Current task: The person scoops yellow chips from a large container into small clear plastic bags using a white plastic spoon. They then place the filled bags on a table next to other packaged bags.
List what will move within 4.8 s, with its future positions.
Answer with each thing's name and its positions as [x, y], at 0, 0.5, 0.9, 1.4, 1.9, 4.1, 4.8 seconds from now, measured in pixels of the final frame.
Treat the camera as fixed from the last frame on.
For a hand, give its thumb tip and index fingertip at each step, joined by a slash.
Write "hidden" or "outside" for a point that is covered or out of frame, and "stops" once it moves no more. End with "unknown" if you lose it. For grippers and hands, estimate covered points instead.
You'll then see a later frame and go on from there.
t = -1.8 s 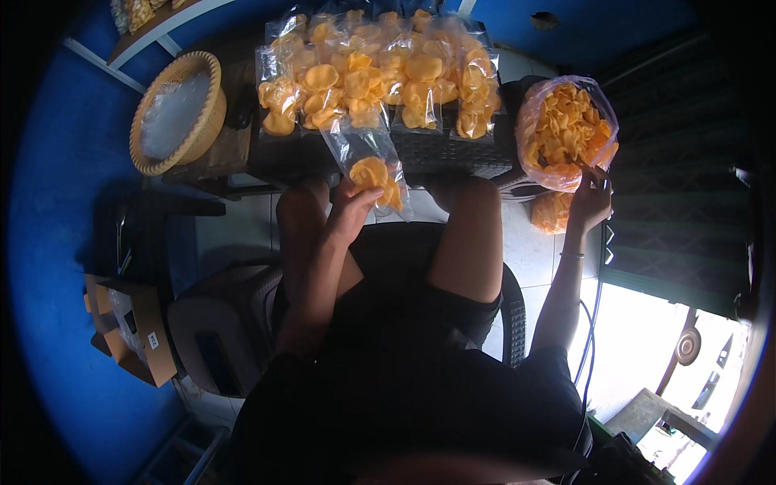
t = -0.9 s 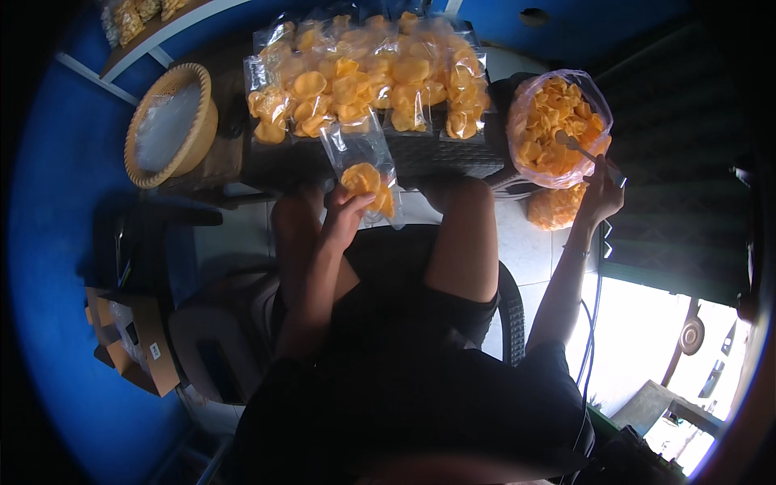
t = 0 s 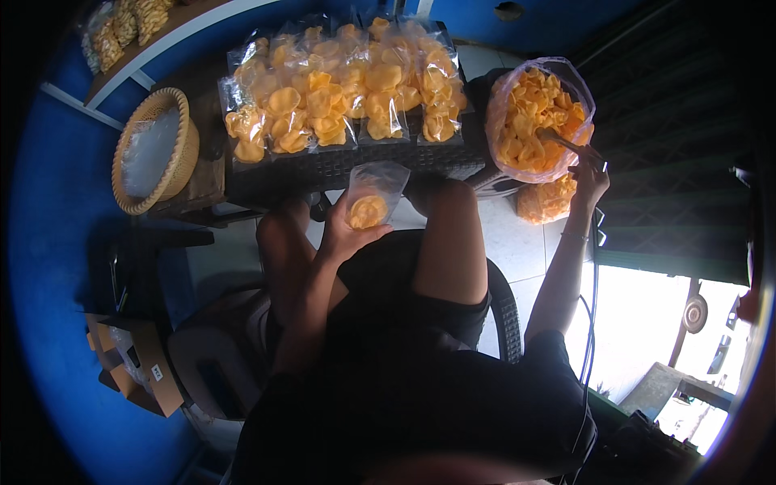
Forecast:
metal tongs: [572, 145] [572, 143] [548, 147] [550, 138] [551, 138] [559, 140] [464, 180]
right hand: [584, 149]/[587, 146] [582, 144]/[585, 144] [534, 146]/[543, 137] [550, 141]/[561, 137] [541, 139]/[554, 132] [568, 140]/[574, 144] [471, 192]/[479, 177]

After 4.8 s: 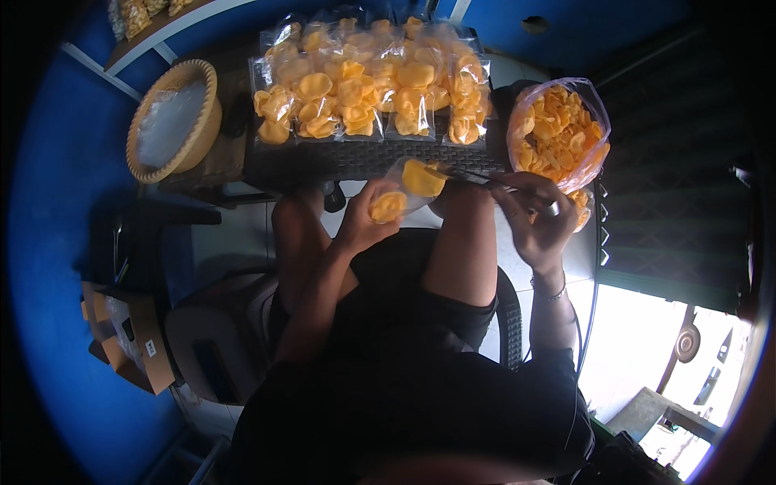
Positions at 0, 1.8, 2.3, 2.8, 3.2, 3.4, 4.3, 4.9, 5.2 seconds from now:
metal tongs: [491, 182] [570, 141] [491, 179] [570, 122] [575, 139] [567, 140] [575, 131] [509, 187] [446, 216]
small clear bag of chips: [396, 194] [399, 193] [400, 195] [386, 183] [387, 182] [389, 183] [389, 182] [367, 176] [358, 177]
yellow chip: hidden [504, 115] [417, 178] hidden hidden hidden hidden hidden hidden
left hand: [401, 217]/[393, 188] [412, 224]/[400, 191] [410, 222]/[397, 189] [403, 214]/[390, 181] [403, 213]/[391, 184] [404, 214]/[393, 183] [405, 211]/[394, 181] [370, 180]/[376, 167] [355, 177]/[366, 165]
right hand: [497, 194]/[506, 180] [593, 148]/[601, 142] [497, 187]/[504, 169] [574, 131]/[585, 127] [579, 141]/[585, 137] [559, 139]/[569, 134] [581, 131]/[588, 133] [528, 182]/[530, 175] [451, 224]/[458, 206]

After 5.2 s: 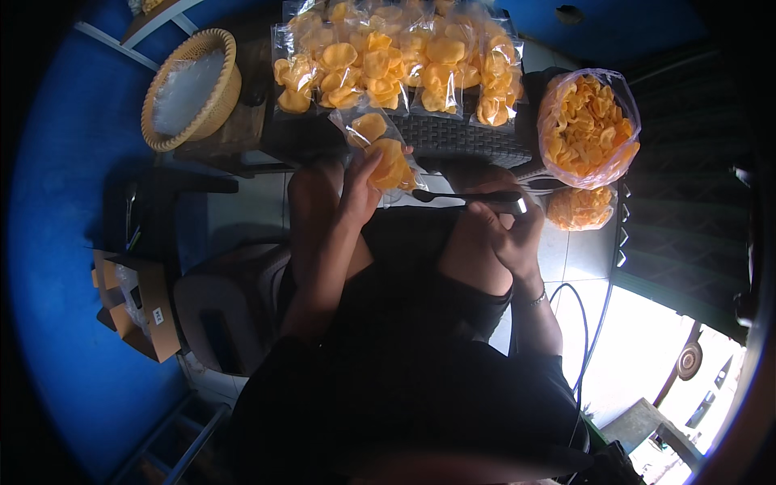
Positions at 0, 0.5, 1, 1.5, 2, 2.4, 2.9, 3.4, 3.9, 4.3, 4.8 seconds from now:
metal tongs: [469, 198] [453, 194] [454, 193] [459, 189] [590, 144] [600, 157] [517, 180] [506, 149] [570, 165] [533, 171] [548, 180]
small clear bag of chips: [380, 150] [378, 150] [382, 148] [393, 145] [419, 171] [409, 161] [401, 159] [448, 153] [515, 118] [472, 154] [489, 143]
left hand: [377, 150]/[389, 138] [379, 153]/[390, 140] [395, 155]/[393, 137] [398, 169]/[397, 149] [431, 199]/[423, 155] [425, 189]/[419, 163] [423, 190]/[420, 162] [431, 215]/[437, 199] [423, 187]/[431, 191] [426, 189]/[429, 182] [428, 190]/[423, 173]
right hand: [474, 206]/[483, 188] [457, 210]/[465, 189] [454, 210]/[462, 189] [466, 194]/[475, 175] [593, 148]/[601, 145] [611, 158]/[617, 160] [507, 169]/[512, 144] [479, 146]/[481, 137] [549, 138]/[553, 125] [506, 158]/[508, 149] [533, 161]/[536, 151]

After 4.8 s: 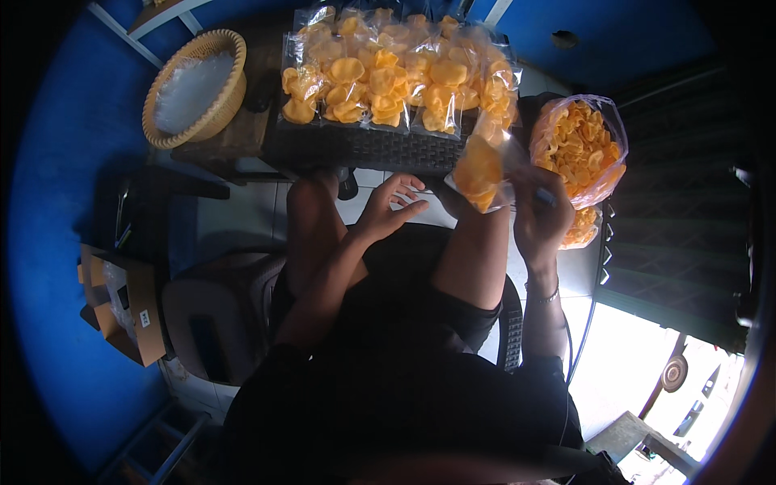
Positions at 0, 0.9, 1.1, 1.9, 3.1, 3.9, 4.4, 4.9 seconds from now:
metal tongs: [541, 200] [483, 205] [491, 200] [498, 229] [502, 235] [505, 232] stops
small clear bag of chips: [485, 164] [434, 197] [438, 193] [311, 103] [312, 88] [313, 101] stops
empty clear plastic bag: hidden hidden hidden hidden hidden hidden [208, 75] [310, 63]
left hand: [425, 206]/[419, 190] [432, 233]/[434, 191] [433, 224]/[433, 189] [324, 123]/[307, 110] [316, 113]/[282, 107] [239, 97]/[220, 89] [217, 77]/[216, 82] [300, 80]/[294, 61]
right hand: [528, 182]/[531, 173] [466, 198]/[467, 188] [471, 192]/[476, 183] [487, 216]/[501, 208] [490, 216]/[501, 209] [492, 215]/[501, 209] [492, 215]/[502, 208] [481, 216]/[494, 200]

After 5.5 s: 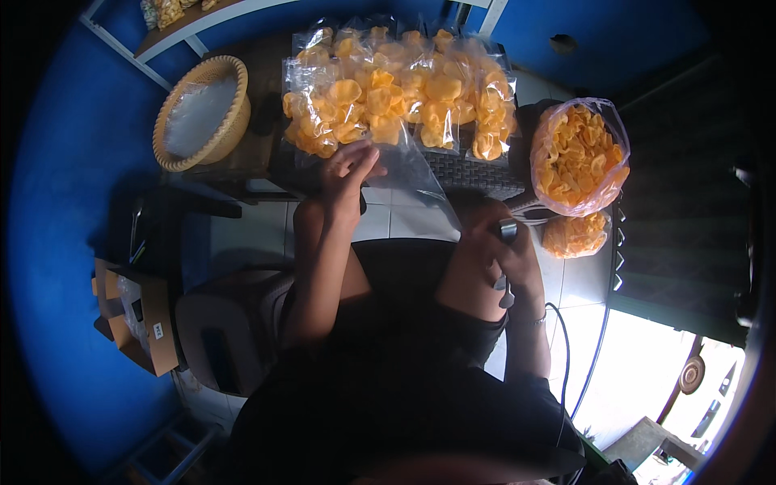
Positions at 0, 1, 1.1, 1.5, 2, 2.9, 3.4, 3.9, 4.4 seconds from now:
metal tongs: [507, 257] [498, 243] [498, 247] [515, 239] [525, 224] [545, 193] [542, 209] [525, 202] [516, 200]
empty clear plastic bag: [410, 179] [416, 218] [408, 211] [453, 238] [449, 241] [423, 215] [424, 213] [428, 217] [428, 220]
left hand: [376, 155]/[372, 144] [373, 200]/[380, 184] [366, 199]/[370, 183] [371, 195]/[368, 173] [439, 242]/[443, 242] [418, 218]/[419, 215] [419, 220]/[418, 216] [422, 225]/[420, 220] [424, 228]/[423, 223]
right hand: [477, 236]/[478, 231] [457, 233]/[467, 205] [458, 234]/[468, 211] [475, 236]/[479, 233] [464, 213]/[475, 194] [530, 201]/[554, 185] [544, 200]/[550, 190] [525, 193]/[530, 184] [515, 195]/[520, 183]

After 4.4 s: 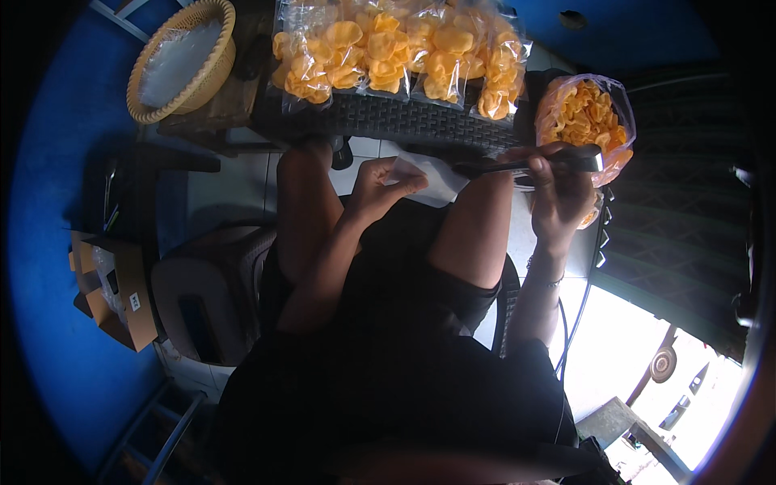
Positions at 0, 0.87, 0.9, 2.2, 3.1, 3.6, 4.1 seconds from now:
metal tongs: [533, 164] [457, 171] [457, 171] [459, 173] [447, 189] [466, 178] [457, 179]
empty clear plastic bag: [427, 176] [433, 189] [433, 189] [437, 179] [431, 205] [453, 186] [447, 188]
left hand: [422, 184]/[421, 178] [438, 207]/[434, 192] [439, 208]/[435, 190] [427, 220]/[431, 176] [438, 220]/[441, 194] [430, 219]/[432, 197] [439, 212]/[439, 201]
right hand: [534, 158]/[540, 147] [452, 175]/[459, 162] [453, 175]/[459, 162] [473, 176]/[485, 152] [447, 189]/[455, 169] [487, 173]/[495, 151] [477, 173]/[485, 152]

